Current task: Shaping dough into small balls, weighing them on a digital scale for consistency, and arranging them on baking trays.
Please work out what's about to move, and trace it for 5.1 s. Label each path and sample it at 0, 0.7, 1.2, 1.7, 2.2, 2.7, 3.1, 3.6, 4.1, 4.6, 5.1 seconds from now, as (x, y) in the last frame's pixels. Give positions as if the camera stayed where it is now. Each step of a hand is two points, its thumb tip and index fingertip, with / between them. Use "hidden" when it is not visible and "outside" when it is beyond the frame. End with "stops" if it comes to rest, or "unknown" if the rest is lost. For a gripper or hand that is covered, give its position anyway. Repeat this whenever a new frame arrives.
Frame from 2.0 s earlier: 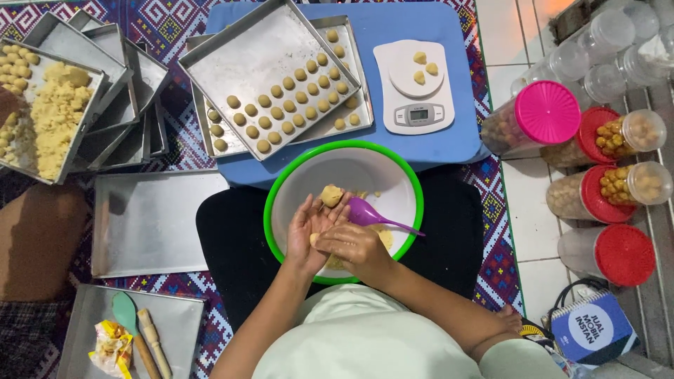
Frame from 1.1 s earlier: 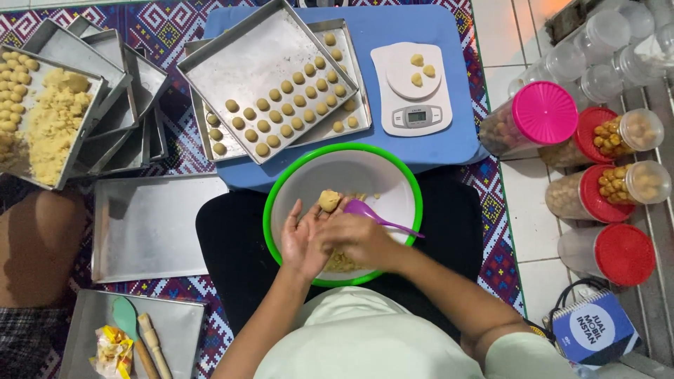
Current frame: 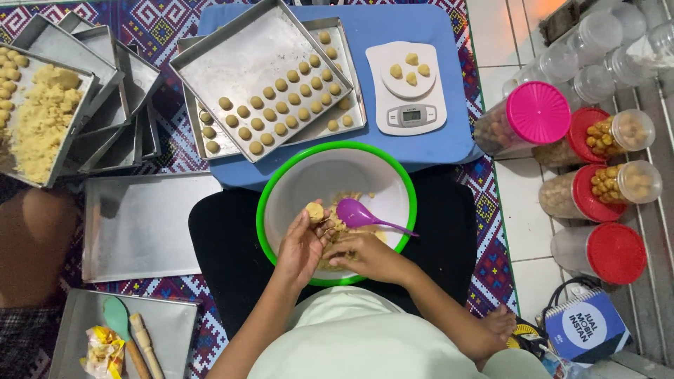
larger lump of dough: (314, 212) (307, 218) (303, 220) (302, 219) (308, 220) (318, 219) (307, 240) (311, 237) (314, 241) (313, 240) (318, 232)
left hand: (304, 212)/(319, 202) (296, 217)/(311, 207) (293, 220)/(307, 207) (293, 220)/(307, 207) (298, 220)/(312, 208) (304, 218)/(320, 210) (292, 220)/(304, 237) (293, 211)/(314, 233) (305, 216)/(313, 235) (299, 216)/(313, 230) (311, 217)/(329, 209)
right hand: (332, 265)/(326, 259) (341, 245)/(335, 241) (412, 71)/(409, 62) (399, 75)/(400, 68) (390, 96)/(392, 90) (318, 252)/(317, 252) (324, 250)/(319, 249) (346, 225)/(341, 223) (399, 76)/(402, 61) (405, 75)/(406, 60) (324, 231)/(319, 227)

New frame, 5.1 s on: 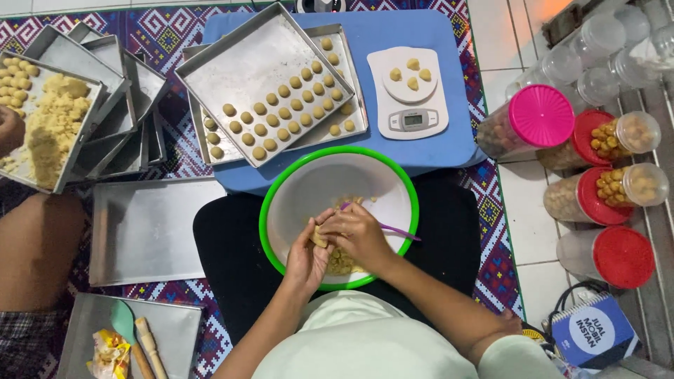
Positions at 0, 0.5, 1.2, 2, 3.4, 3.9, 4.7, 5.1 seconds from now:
shiny metal baking tray: (156, 232) (156, 232) (156, 232) (156, 232) (156, 232) (156, 232) (145, 231) (131, 249)
larger lump of dough: (319, 236) (322, 232) (345, 213) hidden hidden hidden hidden hidden
left hand: (313, 220)/(330, 213) (310, 220)/(328, 213) (320, 228)/(326, 204) (275, 227)/(262, 204) (53, 184)/(58, 176) (81, 203)/(88, 200) (171, 275)/(153, 283) (137, 299)/(123, 303)
right hand: (325, 235)/(320, 230) (317, 247)/(316, 238) (353, 189)/(341, 198) (362, 204)/(359, 192) (403, 190)/(407, 169) (402, 192)/(410, 167) (394, 188)/(400, 164) (397, 184)/(406, 159)

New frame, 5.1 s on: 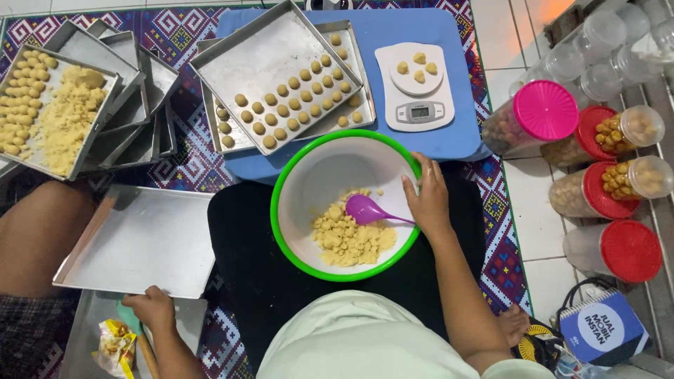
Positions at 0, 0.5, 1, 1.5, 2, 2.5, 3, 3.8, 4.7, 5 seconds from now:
white bowl with green rim: (348, 205) (349, 204) (348, 204) (341, 200) (342, 201) (344, 202) (331, 201) (269, 18) (242, 13) (246, 10)
purple plastic spoon: (375, 213) (375, 213) (375, 213) (375, 213) (375, 213) (363, 210) (390, 204) (389, 127) outside outside
shiny metal baking tray: (142, 240) (101, 287) (107, 207) (257, 50) (282, 69) stops
pile of crumbly yellow dough: (351, 235) (351, 235) (351, 235) (351, 235) (351, 235) (351, 235) (321, 224) (272, 34) (265, 34) (259, 42)
left hand: (146, 291)/(133, 295) (92, 330)/(67, 338) (84, 267)/(70, 241) (210, 99)/(203, 82) (225, 98)/(214, 87) (280, 201)/(273, 196) (269, 209)/(262, 214) (227, 36)/(238, 59) (215, 32)/(213, 50) (206, 33)/(209, 60)
right hand: (405, 179)/(415, 154) (405, 168)/(415, 154) (404, 172)/(411, 156) (400, 170)/(407, 154) (399, 170)/(409, 150) (370, 217)/(368, 196) (383, 221)/(379, 195) (379, 138)/(380, 134) (311, 10)/outside (281, 4)/(286, 8)

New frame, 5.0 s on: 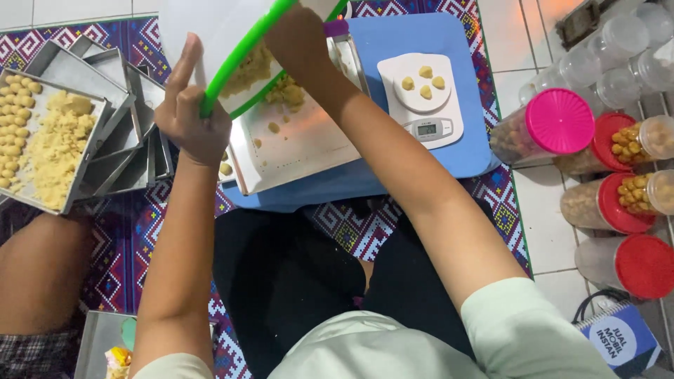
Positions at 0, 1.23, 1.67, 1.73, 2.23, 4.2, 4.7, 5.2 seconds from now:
white bowl with green rim: (247, 47) (217, 34) (203, 43) (202, 45) (250, 54) (255, 60) (253, 68) (237, 66)
purple plastic spoon: (329, 28) (296, 57) (260, 49) (254, 48) (198, 35) hidden (377, 73) (351, 63)
pile of crumbly yellow dough: (261, 78) (266, 90) (287, 123) stops
left hand: (207, 71)/(210, 98) (165, 41)/(181, 57) (99, 40)/(101, 22) (113, 43)/(114, 38) (169, 71)/(155, 74) (229, 91)/(221, 126) (221, 98)/(217, 129) (203, 85)/(196, 117)
right hand: (282, 29)/(287, 33) (309, 63)/(295, 33) unknown

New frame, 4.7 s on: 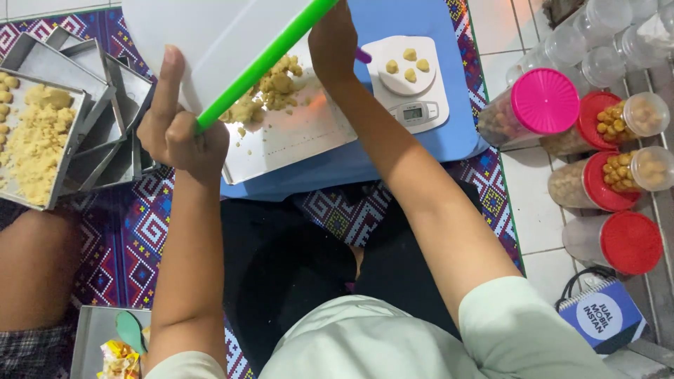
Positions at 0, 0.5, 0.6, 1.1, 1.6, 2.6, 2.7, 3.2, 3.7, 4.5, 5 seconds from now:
white bowl with green rim: (226, 47) (210, 47) (198, 45) (199, 45) (184, 50) (173, 54) (171, 53) (164, 69) (155, 107) (71, 93) (66, 62)
purple plastic spoon: (358, 53) (331, 42) (327, 31) (306, 21) (274, 51) (283, 66) (286, 60) (241, 87) (223, 140) (122, 104) (107, 38)
shiny metal baking tray: (279, 99) (279, 99) (279, 99) (279, 99) (279, 99) (279, 99) (279, 99) (279, 99) (279, 99) (279, 99) (261, 92)
left hand: (195, 81)/(194, 114) (175, 68)/(171, 102) (168, 70)/(167, 107) (159, 71)/(174, 101) (147, 65)/(147, 103) (123, 86)/(137, 111) (120, 77)/(130, 107) (155, 149)/(108, 139) (151, 209)/(94, 198) (61, 181)/(21, 184) (71, 126)/(49, 133)
right hand: (318, 24)/outside (278, 18)/(275, 10) (274, 7)/(274, 8) (261, 24)/(247, 27) (280, 46)/(267, 25) (283, 59)/(272, 48) (290, 60)/(280, 51) (235, 71)/(224, 54) (232, 112)/(217, 107) (331, 156)/(355, 142) (304, 146)/(309, 137)

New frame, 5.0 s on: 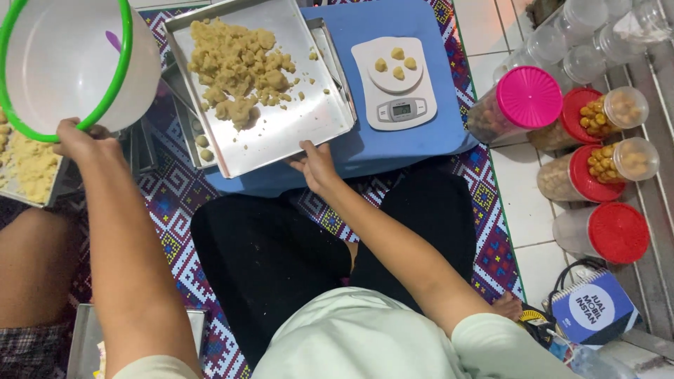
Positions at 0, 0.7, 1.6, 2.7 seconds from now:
purple plastic spoon: (114, 41) (122, 45) (127, 48) hidden
shiny metal baking tray: (259, 82) (350, 139) (340, 183) (326, 215)
pile of crumbly yellow dough: (239, 69) (333, 132) (318, 188) (307, 227)
left hand: (77, 125)/(56, 132) (76, 116)/(64, 125) (113, 131)/(106, 141) (245, 243)/(243, 229)
right hand: (303, 145)/(308, 136) (425, 201)/(424, 181) (434, 206)/(427, 178) (400, 180)/(402, 160)

